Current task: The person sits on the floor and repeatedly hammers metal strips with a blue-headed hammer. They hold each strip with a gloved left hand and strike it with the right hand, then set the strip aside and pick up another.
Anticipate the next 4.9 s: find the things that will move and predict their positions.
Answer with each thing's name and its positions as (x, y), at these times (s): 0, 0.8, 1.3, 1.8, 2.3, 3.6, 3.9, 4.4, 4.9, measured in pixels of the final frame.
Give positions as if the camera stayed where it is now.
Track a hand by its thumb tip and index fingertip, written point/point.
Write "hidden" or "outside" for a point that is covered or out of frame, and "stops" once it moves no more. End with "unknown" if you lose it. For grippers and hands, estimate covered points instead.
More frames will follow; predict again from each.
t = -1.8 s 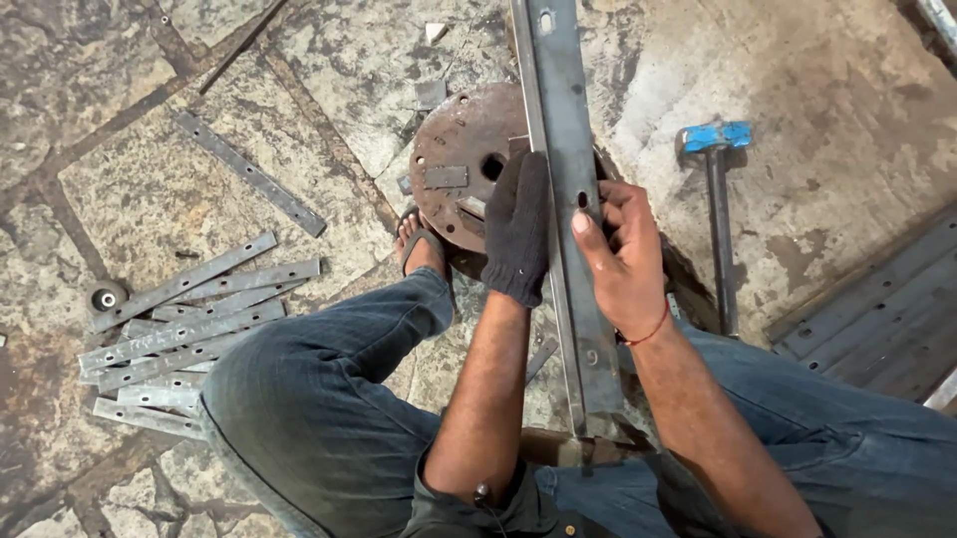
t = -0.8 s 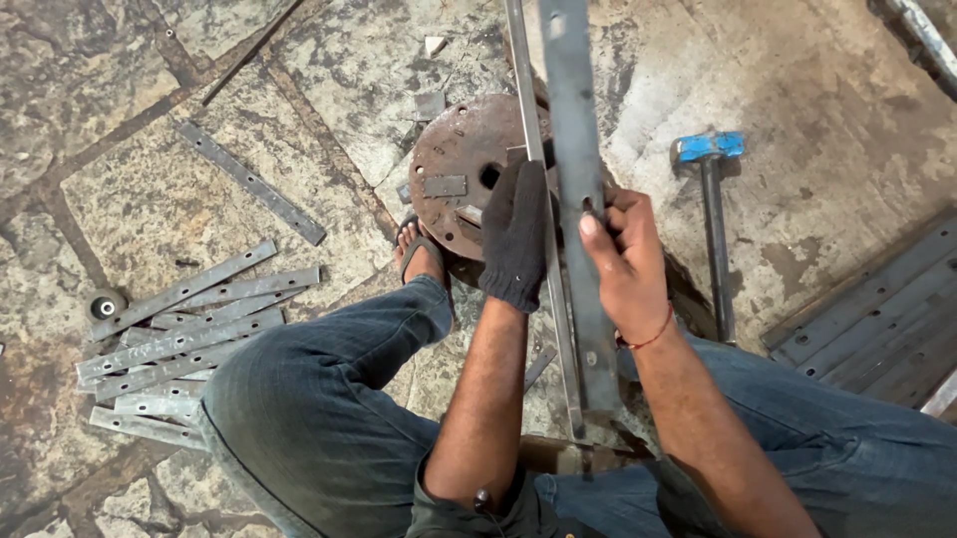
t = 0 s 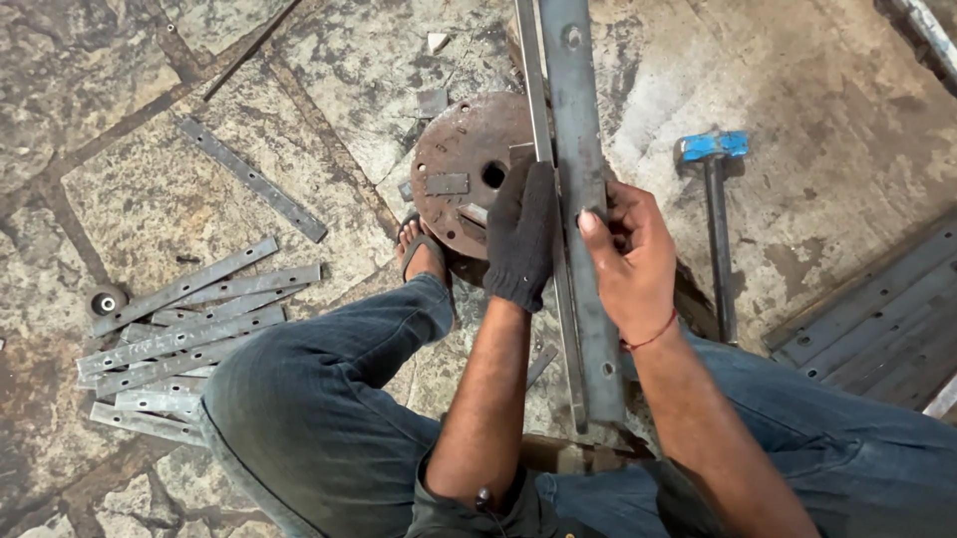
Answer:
long flat slotted metal strip: (585, 212) (587, 213) (587, 212) (586, 208) (589, 205) (603, 226) (623, 239) (609, 239) (598, 230)
narrow steel straightedge bar: (555, 217) (558, 217) (557, 216) (557, 212) (557, 208) (564, 227) (574, 240) (568, 238) (562, 231)
left hand: (543, 174)/(547, 155) (550, 176)/(556, 160) (550, 174)/(558, 162) (549, 174)/(554, 157) (550, 177)/(554, 157) (550, 192)/(562, 188) (556, 197)/(570, 192) (556, 196)/(568, 188) (555, 197)/(557, 177)
right hand: (584, 217)/(604, 189) (588, 216)/(601, 188) (587, 215)/(600, 184) (589, 215)/(599, 186) (591, 219)/(600, 185) (601, 232)/(614, 186) (618, 243)/(629, 208) (606, 239)/(617, 201) (599, 231)/(604, 195)

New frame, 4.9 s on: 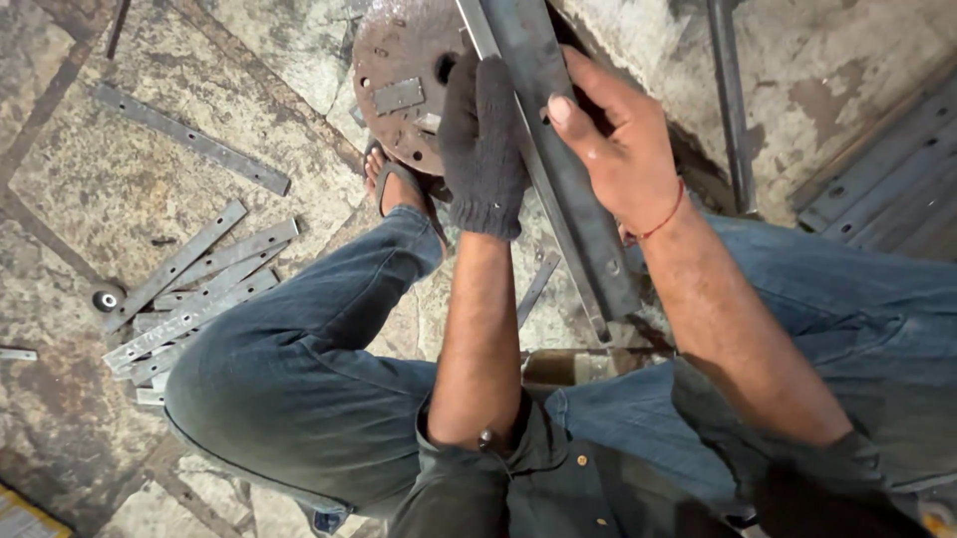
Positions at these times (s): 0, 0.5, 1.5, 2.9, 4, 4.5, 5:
blue-headed hammer: (728, 82) (728, 82) (728, 82) (704, 23) (508, 62) (538, 56) (542, 24)
long flat slotted metal strip: (553, 105) (569, 97) (563, 115) (492, 79) (501, 79) (508, 103) (498, 59)
narrow steel straightedge bar: (516, 117) (540, 163) (561, 181) stops
left hand: (492, 74)/(493, 43) (552, 163)/(537, 170) (521, 139)/(496, 124) (521, 163)/(513, 170) (535, 171)/(538, 189) (537, 182)/(537, 201) (529, 137)/(531, 157)
right hand: (553, 107)/(552, 52) (574, 90)/(574, 41) (566, 105)/(560, 78) (701, 103)/(728, 104) (539, 140)/(571, 127) (553, 146)/(584, 125) (562, 136)/(589, 138)

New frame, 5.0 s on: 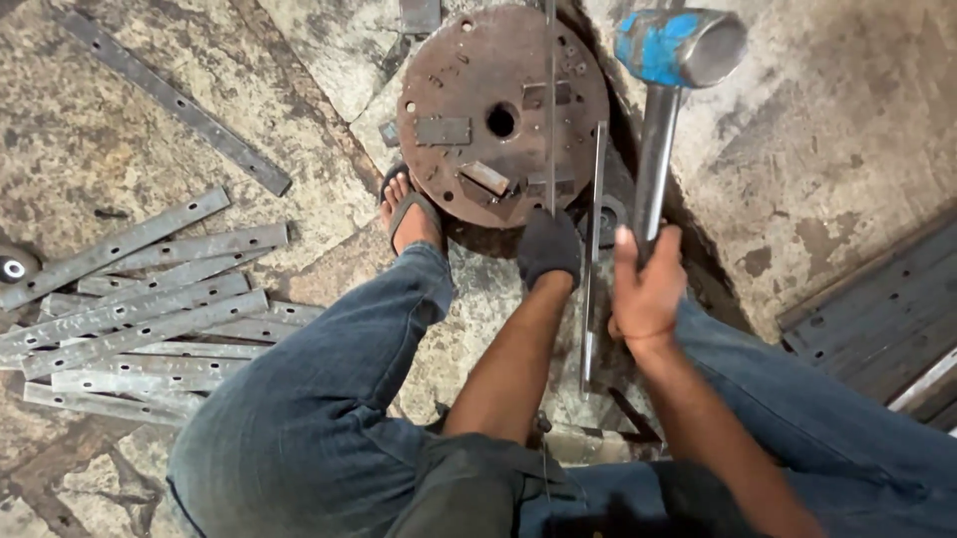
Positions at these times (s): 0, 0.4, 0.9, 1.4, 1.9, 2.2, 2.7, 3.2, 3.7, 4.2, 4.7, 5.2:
blue-headed hammer: (658, 142) (623, 159) (603, 194) (743, 166) (789, 187) stops
long flat slotted metal strip: (550, 120) (544, 128) (549, 184) (553, 159) (646, 177) (716, 176) (770, 148) (775, 181) (749, 189) (740, 188) (741, 195) (734, 198)
narrow steel straightedge bar: (594, 254) (594, 254) (594, 254) (594, 254) (594, 254) (587, 264) (639, 161) (730, 198) (720, 199) (706, 190) (698, 208) (700, 203)
left hand: (561, 206)/(554, 223) (557, 231)/(545, 247) (567, 270)/(554, 285) (575, 232)/(576, 252) (639, 270)/(627, 262) (604, 274)/(567, 274) (638, 166)/(649, 174) (757, 120)/(775, 93) (734, 111)/(739, 92) (699, 106)/(717, 91) (706, 114)/(714, 90) (707, 101)/(723, 90)
right hand: (619, 236)/(636, 240) (611, 244)/(642, 228) (594, 257)/(623, 244) (720, 209)/(750, 207) (637, 184)/(626, 196) (704, 187)/(697, 201) (767, 158)/(757, 169) (770, 203)/(753, 209) (754, 208)/(730, 214) (747, 204)/(720, 211) (753, 205)/(724, 212) (726, 206)/(713, 196)

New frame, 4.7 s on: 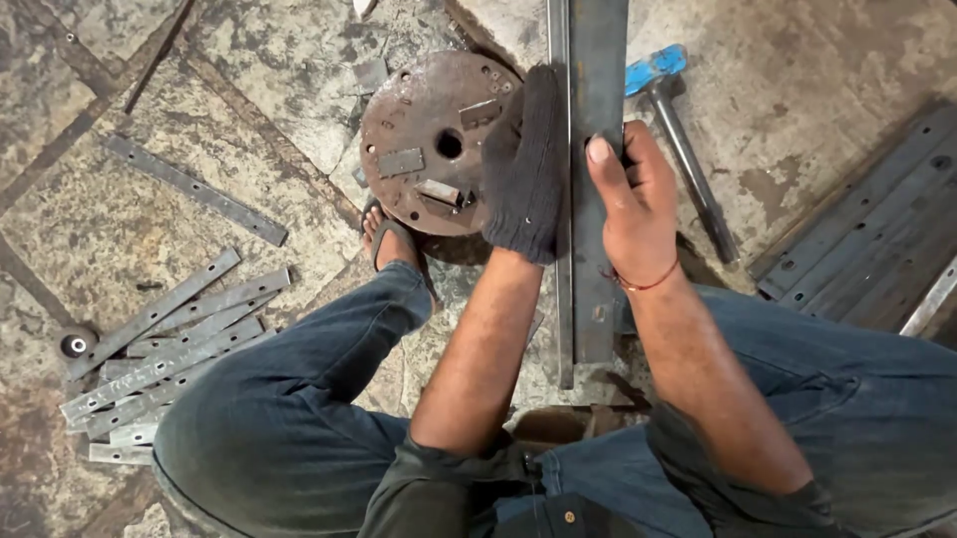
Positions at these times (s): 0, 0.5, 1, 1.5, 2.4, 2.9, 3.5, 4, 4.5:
long flat slotted metal strip: (597, 142) (594, 147) (623, 130) (581, 143) (587, 152) (586, 144) (583, 145) (602, 143) (587, 135)
narrow steel straightedge bar: (562, 157) (559, 152) (538, 144) (548, 148) (555, 164) (557, 155) (555, 155) (547, 156) (570, 143)
left hand: (550, 90)/(567, 77) (545, 81)/(570, 75) (517, 67)/(546, 56) (532, 86)/(544, 72) (542, 101)/(549, 75) (541, 96)/(549, 79) (539, 96)/(547, 83) (530, 101)/(537, 79) (566, 100)/(554, 64)
right hand: (600, 145)/(597, 161) (583, 151)/(585, 151) (641, 119)/(641, 93) (580, 147)/(593, 114) (588, 149)/(600, 105) (587, 144)/(600, 106) (586, 148)/(597, 109) (583, 150)/(597, 110) (584, 157)/(579, 126)

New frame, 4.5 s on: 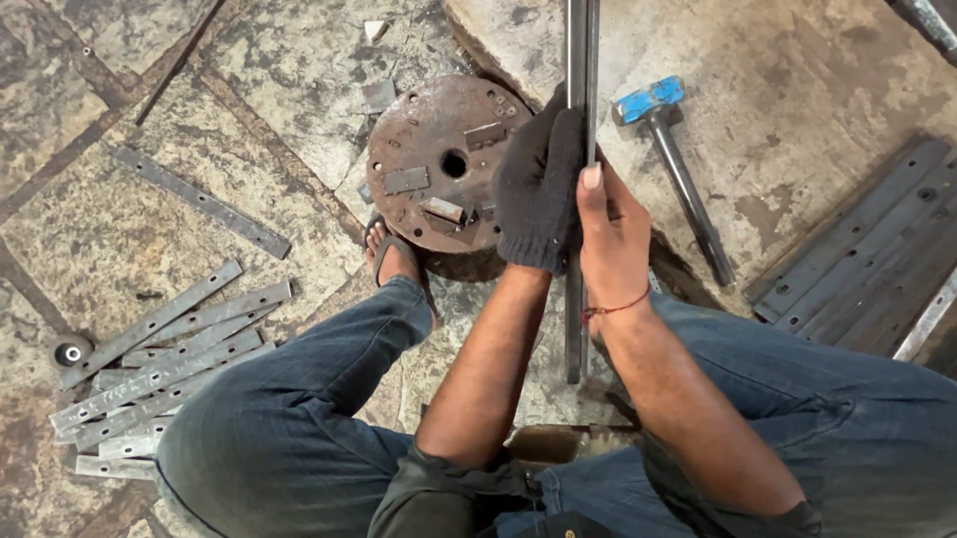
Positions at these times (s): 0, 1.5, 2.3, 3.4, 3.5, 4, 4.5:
blue-headed hammer: (677, 167) (677, 167) (677, 167) (664, 133) (664, 121) (702, 50) (675, 92)
long flat slotted metal strip: (591, 157) (610, 164) (594, 182) (575, 146) (590, 136) (630, 111) (629, 113)
narrow steel straightedge bar: (576, 164) (590, 169) (572, 189) (563, 268) stops
left hand: (572, 124)/(561, 90) (583, 132)/(582, 87) (572, 157)/(566, 141) (552, 212)/(551, 225) (564, 194)/(559, 205) (583, 176)/(575, 203) (593, 173)/(580, 196)
right hand: (588, 178)/(582, 149) (619, 164)/(611, 188) (585, 183)/(598, 174) (659, 184)/(681, 175) (662, 177)/(681, 178) (697, 99)/(697, 113) (671, 127)/(670, 151)

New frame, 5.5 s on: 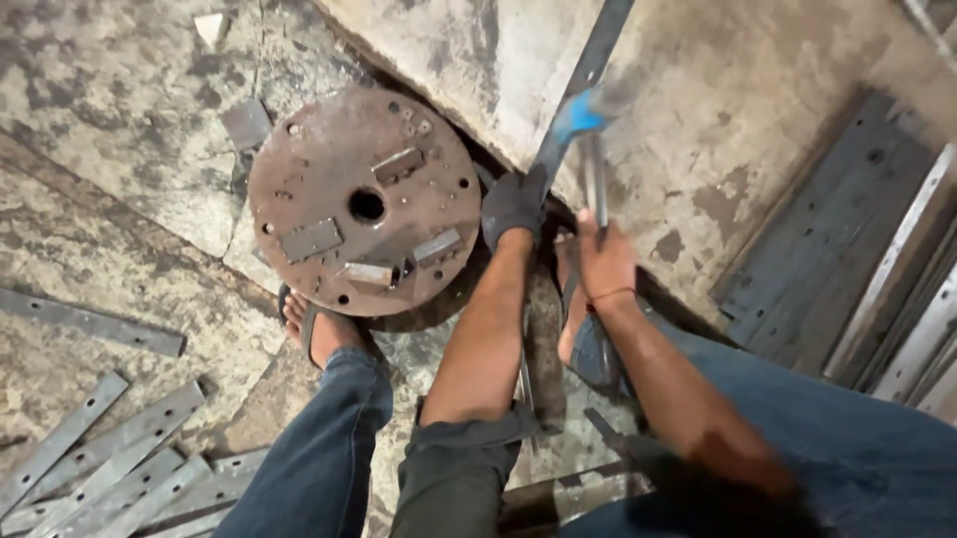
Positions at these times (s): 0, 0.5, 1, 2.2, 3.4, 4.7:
blue-headed hammer: (594, 187) (594, 186) (603, 178) (656, 143) (662, 175) (663, 181)
long flat slotted metal strip: (588, 78) (598, 57) (568, 133) (555, 174) (611, 127) (588, 131)
left hand: (538, 168)/(523, 185) (537, 179)/(528, 184) (522, 235)/(517, 248) (521, 283)/(521, 303) (599, 193)/(637, 237) (562, 189)/(606, 191)
right hand: (583, 215)/(595, 227) (582, 223)/(591, 243) (592, 186)/(602, 210) (635, 155)/(644, 178) (628, 203)/(656, 206) (630, 208)/(655, 213)

